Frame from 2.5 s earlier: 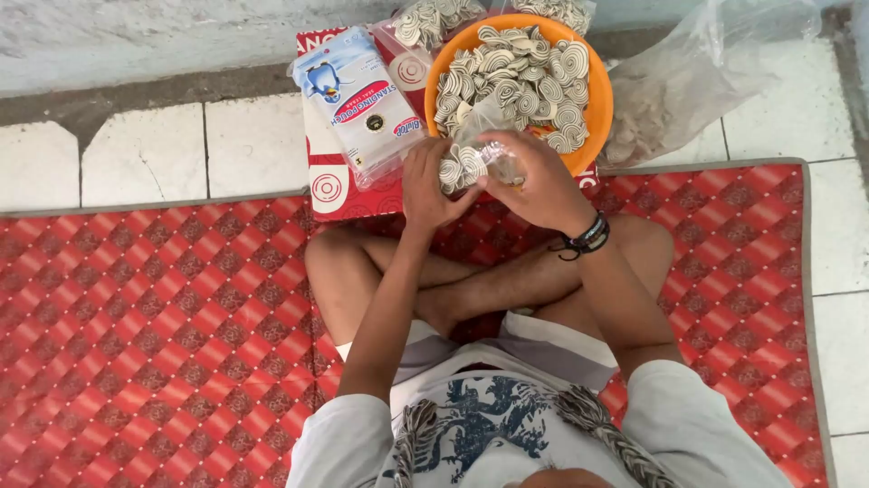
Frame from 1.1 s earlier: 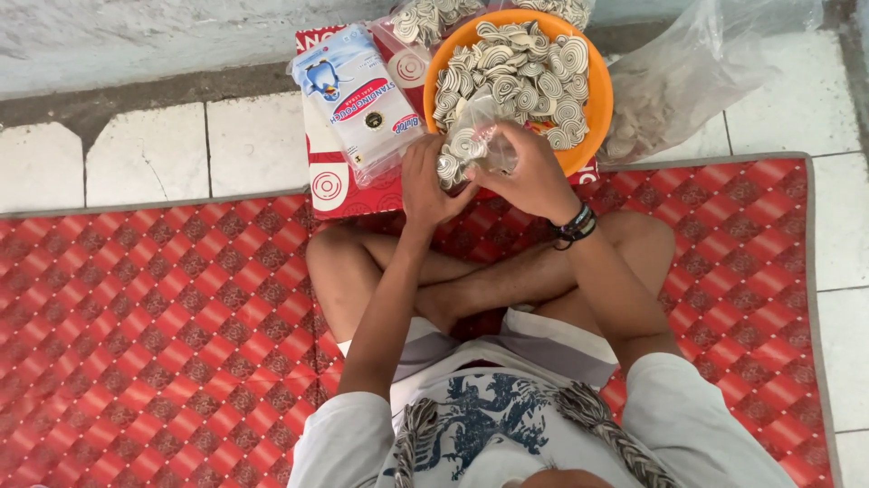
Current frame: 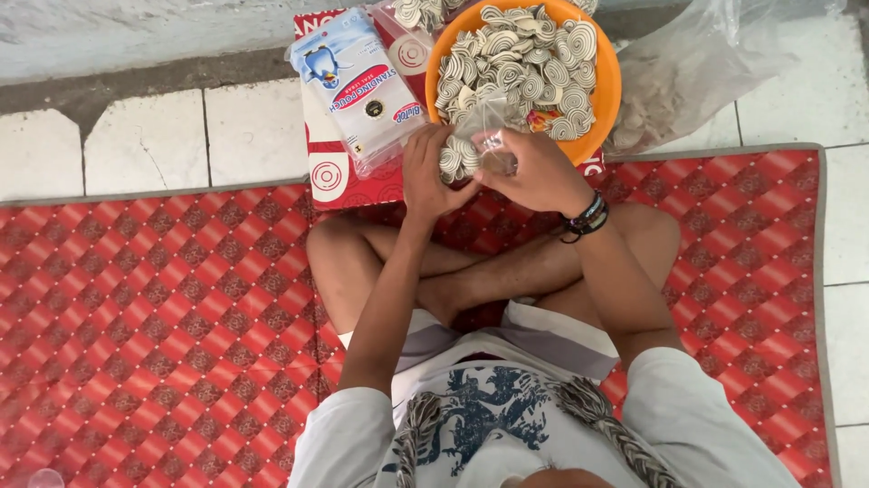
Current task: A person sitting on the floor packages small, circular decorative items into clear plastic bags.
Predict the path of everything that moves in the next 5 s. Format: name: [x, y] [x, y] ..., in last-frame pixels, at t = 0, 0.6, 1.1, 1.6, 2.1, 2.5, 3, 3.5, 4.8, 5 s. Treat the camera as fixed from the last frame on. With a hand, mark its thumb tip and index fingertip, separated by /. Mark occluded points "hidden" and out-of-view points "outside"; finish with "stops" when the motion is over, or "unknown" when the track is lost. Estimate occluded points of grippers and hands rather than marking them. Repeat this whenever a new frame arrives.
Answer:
right hand: [468, 175]/[490, 157] [480, 170]/[475, 138] [521, 134]/[528, 110] [486, 156]/[493, 127] [484, 141]/[491, 147] [492, 147]/[502, 149] [515, 119]/[514, 114] [510, 113]/[518, 101] [485, 124]/[467, 124] [474, 129]/[472, 128]

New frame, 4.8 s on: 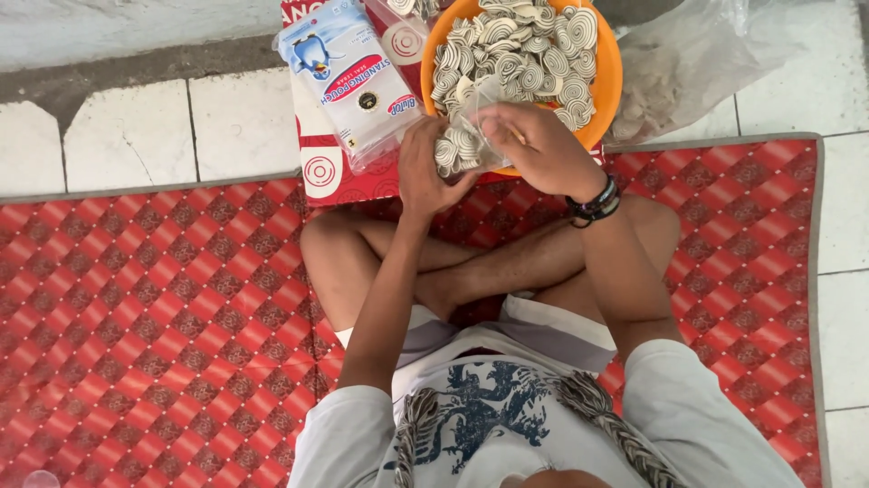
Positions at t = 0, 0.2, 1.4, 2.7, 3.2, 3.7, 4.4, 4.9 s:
right hand: [485, 118]/[466, 116] [474, 123]/[470, 121] [476, 133]/[477, 131] [460, 163]/[462, 129] [533, 92]/[536, 79] [468, 153]/[478, 115] [468, 146]/[485, 106] [475, 135]/[486, 122]

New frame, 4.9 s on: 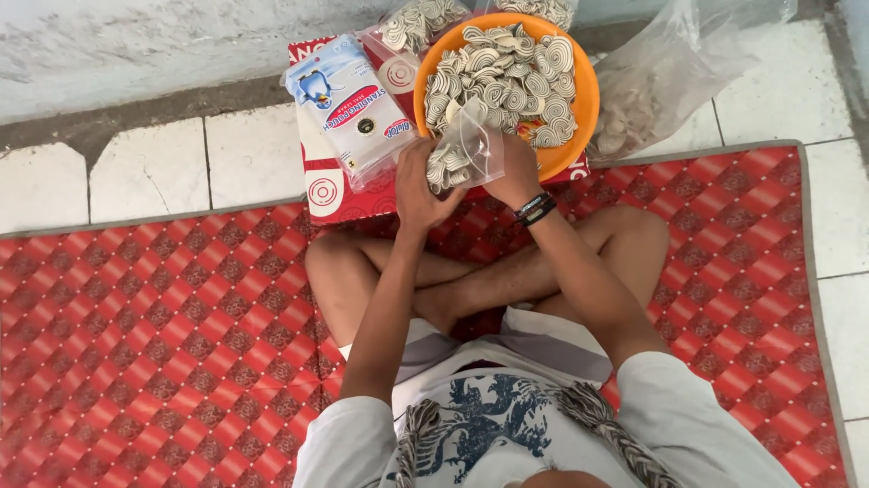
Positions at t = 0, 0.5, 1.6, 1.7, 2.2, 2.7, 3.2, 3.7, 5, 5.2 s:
round spiral chip: hidden hidden [492, 112] [494, 107] [502, 93] [531, 81] [534, 91] [494, 133] hidden hidden
right hand: [465, 155]/[475, 143] [467, 151]/[475, 133] [499, 121]/[501, 108] [503, 117]/[506, 102] [507, 108]/[516, 96] [536, 92]/[548, 74] [542, 88]/[548, 79] [496, 126]/[501, 116] [502, 156]/[491, 168] [499, 156]/[471, 154]

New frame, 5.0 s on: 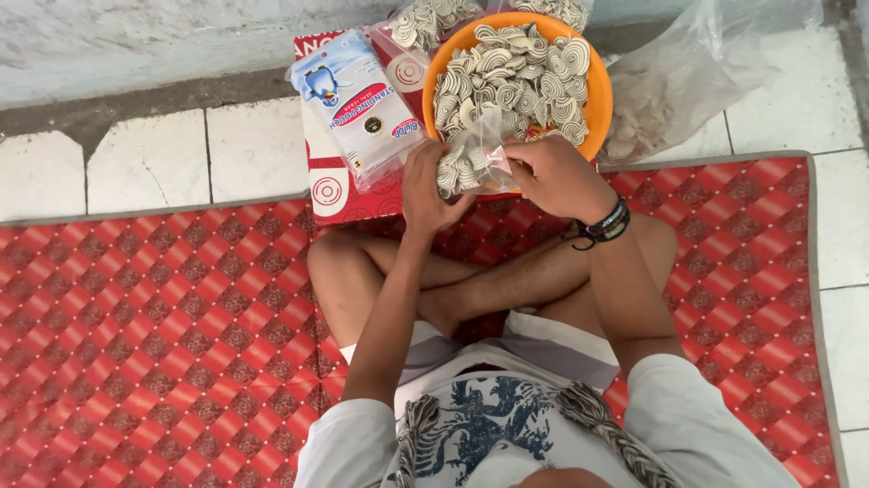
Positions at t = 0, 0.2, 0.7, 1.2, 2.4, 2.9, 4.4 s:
right hand: [515, 159]/[503, 171] [513, 160]/[484, 157] [508, 159]/[487, 167] [507, 146]/[486, 142] [480, 160]/[470, 141] [469, 163]/[484, 138] [488, 155]/[500, 128]

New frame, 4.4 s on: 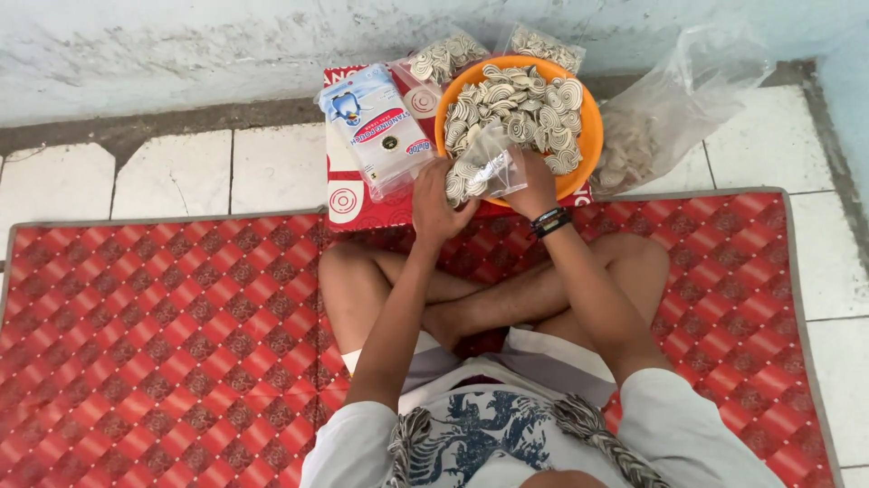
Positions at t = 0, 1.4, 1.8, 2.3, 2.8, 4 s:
clear zip pouch of spiral chips: [482, 167] [485, 165] [485, 165] [481, 168] [482, 165] [472, 146]
left hand: [478, 195]/[454, 162] [476, 192]/[453, 159] [482, 196]/[454, 162] [482, 198]/[451, 164] [485, 195]/[456, 157] [480, 179]/[446, 142]
right hand: [491, 174]/[502, 152] [524, 117]/[527, 119] [512, 138]/[510, 124] [518, 91]/[515, 80] [517, 128]/[521, 124] [517, 110]/[512, 104]

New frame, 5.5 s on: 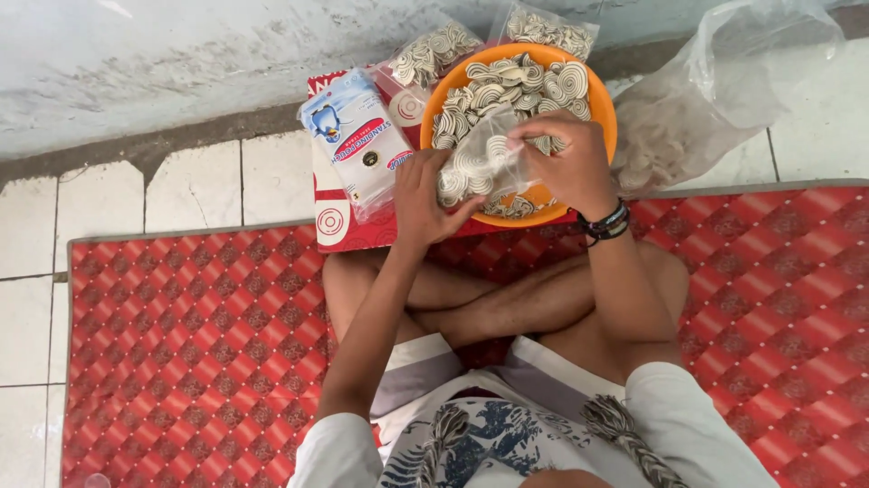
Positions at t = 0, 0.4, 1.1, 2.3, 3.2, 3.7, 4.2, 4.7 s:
clear zip pouch of spiral chips: [479, 161] [489, 156] [466, 165] [462, 158] [468, 155] [474, 151] [471, 164] [467, 167]
round spiral chip: hidden hidden hidden hidden hidden [531, 112] [476, 150] [459, 166]
left hand: [490, 201]/[451, 153] [493, 194]/[459, 144] [473, 198]/[433, 157] [469, 192]/[425, 155] [474, 191]/[430, 154] [476, 191]/[432, 156] [474, 198]/[434, 159] [473, 198]/[433, 162]
right hand: [515, 143]/[510, 138] [522, 126]/[525, 118] [497, 153]/[488, 143] [504, 167]/[498, 132] [496, 175]/[502, 160] [529, 127]/[535, 99] [480, 146]/[489, 131] [478, 146]/[467, 141]

